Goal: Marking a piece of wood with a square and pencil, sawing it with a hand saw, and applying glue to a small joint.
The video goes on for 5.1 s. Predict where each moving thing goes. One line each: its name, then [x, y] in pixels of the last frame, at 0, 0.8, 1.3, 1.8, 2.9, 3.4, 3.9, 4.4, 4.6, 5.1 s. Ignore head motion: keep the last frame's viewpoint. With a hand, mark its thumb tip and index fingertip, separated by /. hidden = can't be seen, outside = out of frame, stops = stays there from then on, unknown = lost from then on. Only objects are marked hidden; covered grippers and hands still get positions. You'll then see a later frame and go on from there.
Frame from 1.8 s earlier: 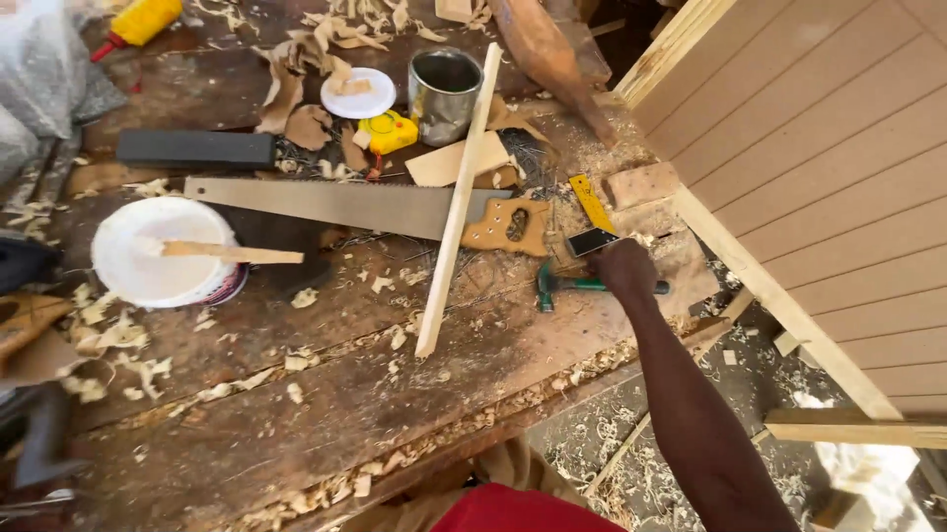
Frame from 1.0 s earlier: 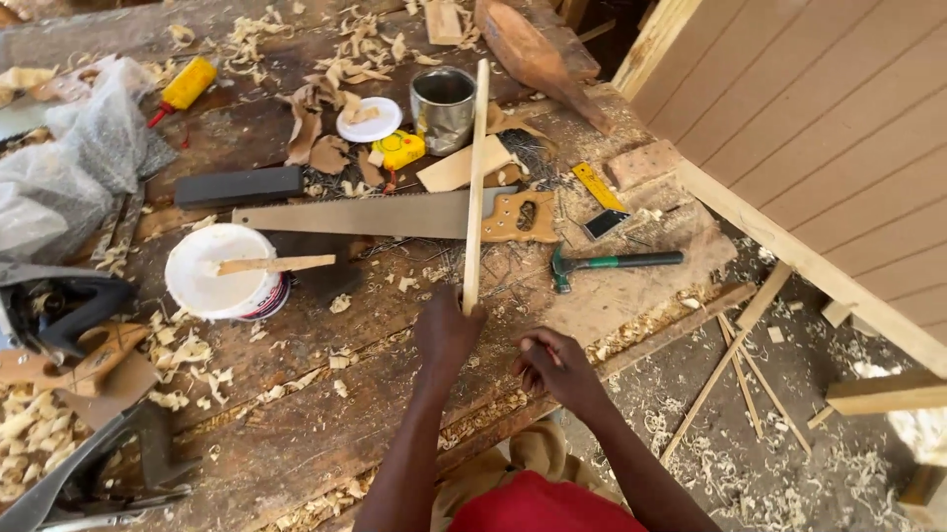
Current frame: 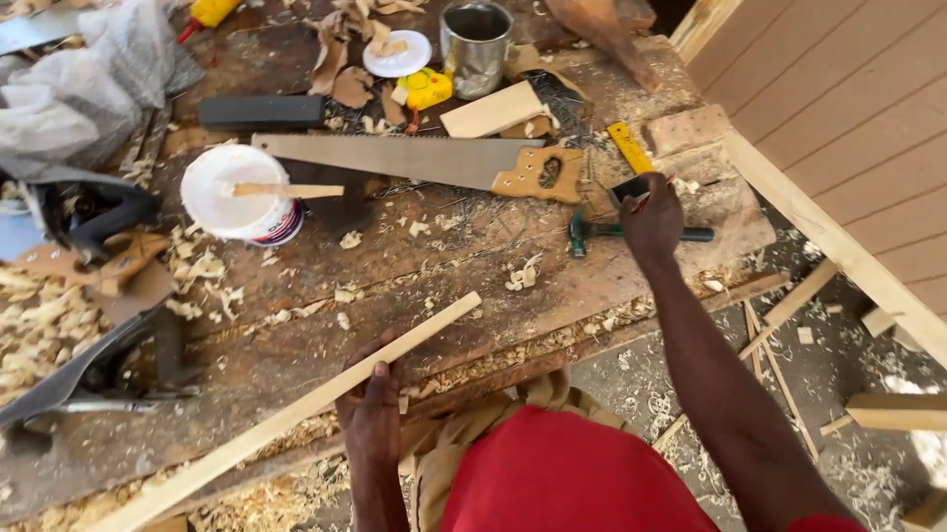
long thin wooden strip: [289, 418] [285, 372] [309, 388] [206, 332] [338, 363] stops
yellow and black try square: [633, 163] [537, 333] [590, 301] [555, 300] [502, 283] [492, 286] stops
red pencil: [539, 347] [566, 339] [633, 320] [591, 329] [500, 327] [568, 312] [572, 297] [548, 285] [538, 287] hidden
left hand: [383, 367]/[380, 346] [412, 329]/[407, 323] [420, 330]/[413, 320] [67, 273]/[115, 264] [482, 298]/[485, 279] [498, 328]/[493, 289] stops
right hand: [628, 202]/[637, 178] [536, 351]/[519, 314] [599, 335]/[588, 299] [559, 332]/[544, 304] [504, 342]/[480, 331] [549, 310]/[541, 293] [557, 284]/[547, 280] [542, 282]/[538, 278] [537, 293]/[527, 279] [528, 297]/[521, 295]

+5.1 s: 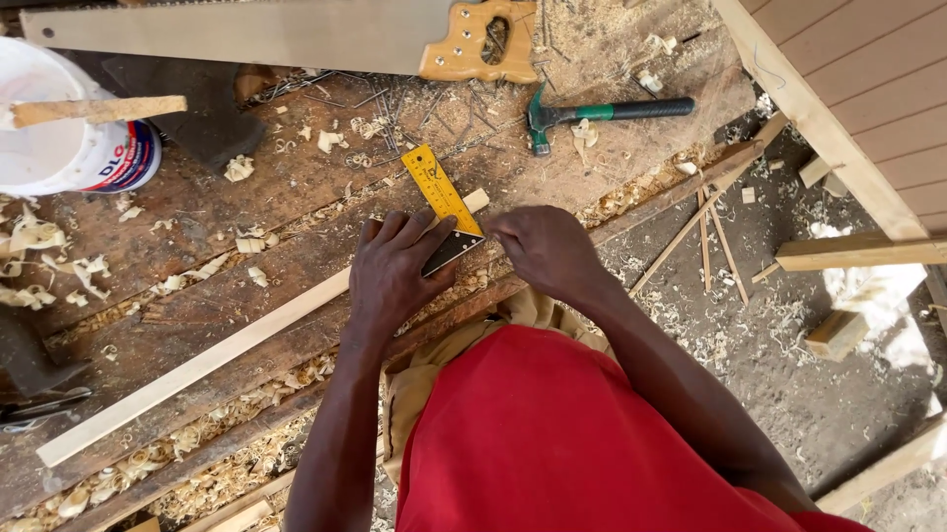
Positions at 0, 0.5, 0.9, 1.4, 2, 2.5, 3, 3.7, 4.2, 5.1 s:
long thin wooden strip: [269, 325] [267, 330] [265, 329] [285, 342] [288, 339] [299, 334] [303, 330] [303, 328] [301, 330] [293, 334]
yellow and black try square: [447, 210] [445, 213] [508, 211] [551, 195] [474, 218] [500, 197] [501, 194] [501, 192] [496, 194] [489, 196]
red pencil: hidden hidden hidden [582, 168] [528, 212] [536, 218] [536, 226] [537, 222] [547, 214] [531, 213]
left hand: [460, 255]/[452, 223] [461, 256]/[452, 222] [439, 240]/[428, 218] [445, 251]/[441, 230] [480, 265]/[460, 235] [474, 251]/[460, 233] stops
right hand: [494, 222]/[484, 219] [505, 230]/[489, 222] [527, 225]/[540, 218] [556, 205]/[570, 194] [497, 249]/[503, 218] [512, 264]/[516, 219] [511, 261]/[513, 223] [513, 258]/[515, 221] [534, 217]/[518, 203] [523, 219]/[511, 208]

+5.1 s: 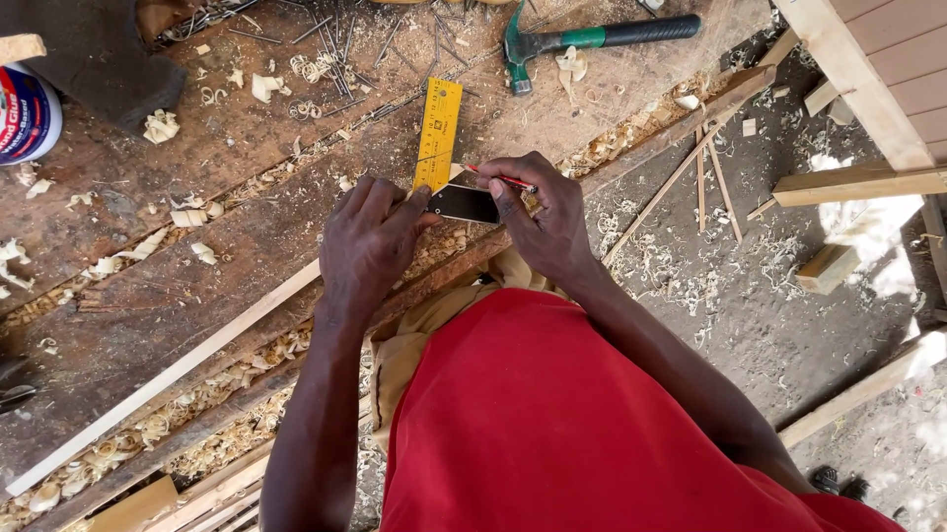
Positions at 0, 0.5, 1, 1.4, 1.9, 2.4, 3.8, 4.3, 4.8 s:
long thin wooden strip: [240, 325] [243, 323] [247, 326] [244, 332] [208, 355] [193, 364] hidden [410, 223] [437, 208]
yellow and black try square: [444, 163] [441, 158] [442, 160] [443, 162] [353, 62] [319, 36] stops
red pencil: [502, 177] [489, 192] [493, 184] [485, 160] [360, 47] [342, 80] stops
green and black claw hammer: [586, 37] [586, 37] [586, 37] [586, 37] [586, 37] [594, 39] [334, 60] stops
hand saw with wooden handle: outside outside outside outside outside outside outside [721, 103] [695, 281]
left hand: [440, 217]/[425, 199] [439, 214]/[425, 199] [441, 216]/[426, 199] [444, 217]/[418, 195] [388, 233]/[369, 222] [390, 221]/[376, 187] unknown
right hand: [495, 181]/[482, 169] [484, 191]/[469, 176] [485, 183]/[470, 173] [464, 230]/[473, 179] [318, 136]/[357, 93] [582, 76]/[571, 34] outside [672, 262]/[676, 284] [672, 390]/[668, 404]

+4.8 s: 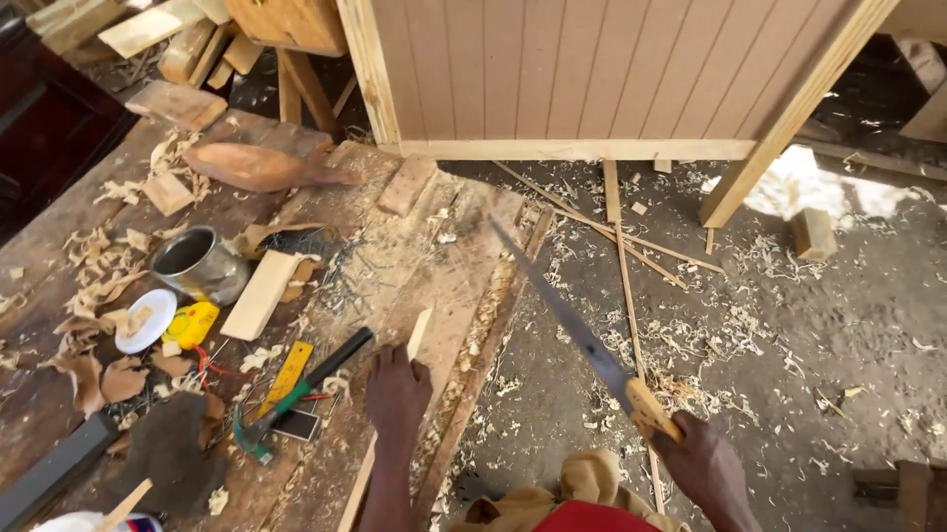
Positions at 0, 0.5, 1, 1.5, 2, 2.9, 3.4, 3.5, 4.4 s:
long thin wooden strip: [382, 424] [404, 417] [401, 300] [396, 270] [394, 243] [388, 258] stops
hand saw with wooden handle: [592, 344] [503, 349] [553, 257] [576, 144] [510, 143] [484, 170] [481, 167] [486, 165] [461, 132]
left hand: [413, 360]/[407, 348] [417, 384]/[407, 372] [432, 236]/[423, 230] [449, 169]/[441, 156] [430, 169]/[436, 143] [436, 168]/[437, 143] [431, 168]/[442, 139] stops
right hand: [654, 431]/[663, 444] [578, 407]/[584, 414] [604, 309]/[610, 314] [590, 208]/[604, 217] [558, 208]/[557, 198] [545, 229]/[533, 227] [544, 225]/[531, 217] [544, 225]/[534, 216] [509, 179]/[498, 167]

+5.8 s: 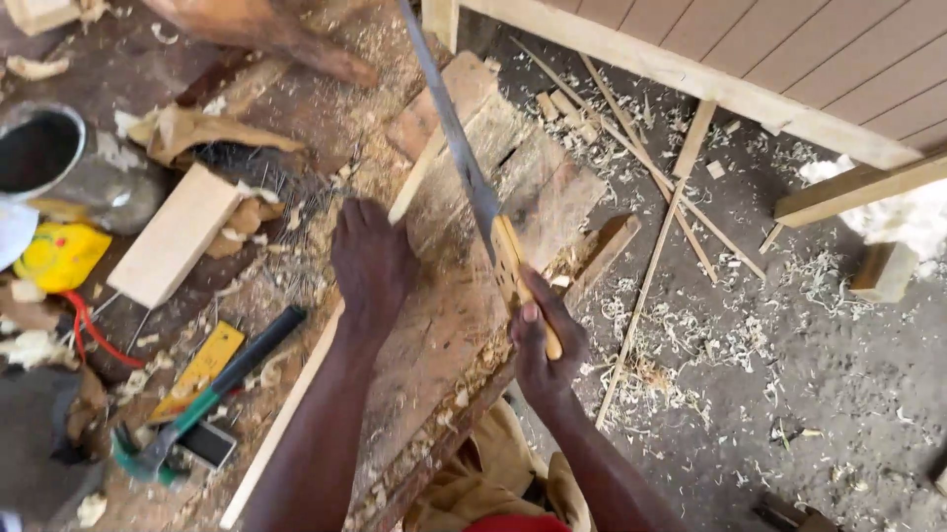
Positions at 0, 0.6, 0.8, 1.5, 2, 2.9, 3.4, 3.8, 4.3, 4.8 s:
long thin wooden strip: [333, 328] [329, 341] [323, 337] [334, 338] [329, 337] [387, 227] [421, 161] [326, 349] [338, 343] [328, 340]
hand saw with wooden handle: [481, 199] [493, 277] [485, 271] [471, 218] [480, 257] [472, 223] [473, 256] [498, 335] [509, 352] [505, 326]
left hand: [405, 230]/[380, 213] [430, 186]/[409, 178] [428, 183]/[410, 173] [422, 184]/[397, 152] [416, 191]/[397, 166] [415, 202]/[391, 170] [424, 191]/[397, 164] [415, 203]/[399, 175] [410, 204]/[396, 173] [404, 200]/[391, 151]
right hand: [535, 318]/[531, 276] [558, 396]/[550, 352] [546, 362]/[536, 333] [522, 306]/[514, 270] [543, 376]/[540, 336] [526, 334]/[512, 297] [530, 374]/[525, 340] [569, 470]/[557, 425] [569, 466]/[558, 425] [560, 456]/[555, 419]

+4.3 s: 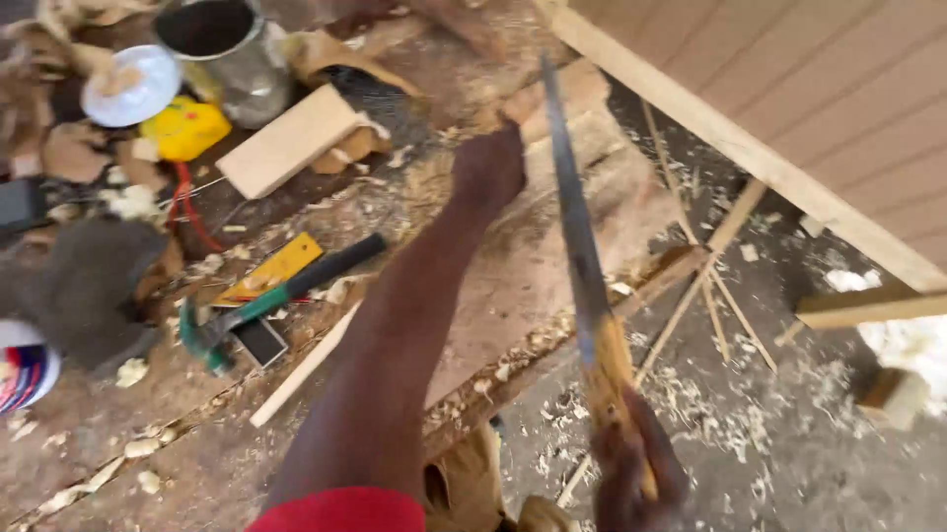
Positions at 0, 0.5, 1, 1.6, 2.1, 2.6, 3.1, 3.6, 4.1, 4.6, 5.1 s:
long thin wooden strip: [397, 270] [391, 263] [378, 250] [393, 251] [543, 110] [540, 122] [536, 117] [394, 234] [398, 240] [539, 116] [546, 120]
hand saw with wooden handle: [590, 296] [598, 266] [583, 218] [598, 259] [612, 182] [614, 156] [590, 157] [588, 221] [590, 285] [593, 286] [637, 232]
left hand: [506, 157]/[500, 126] [503, 151]/[503, 105] [499, 148]/[501, 106] [504, 149]/[503, 102] [519, 149]/[511, 112] [532, 152]/[511, 123] [518, 146]/[510, 115] [510, 149]/[507, 110] [523, 152]/[506, 121] [515, 156]/[508, 115] [524, 144]/[520, 115]
right hand: [629, 411]/[621, 375] [625, 397]/[624, 365] [615, 338]/[611, 312] [612, 384]/[612, 352] [622, 312]/[622, 278] [622, 257]/[611, 225] [605, 256]/[600, 231] [604, 333]/[604, 314] [622, 414]/[610, 379] [620, 421]/[618, 391] [636, 336]/[634, 305]

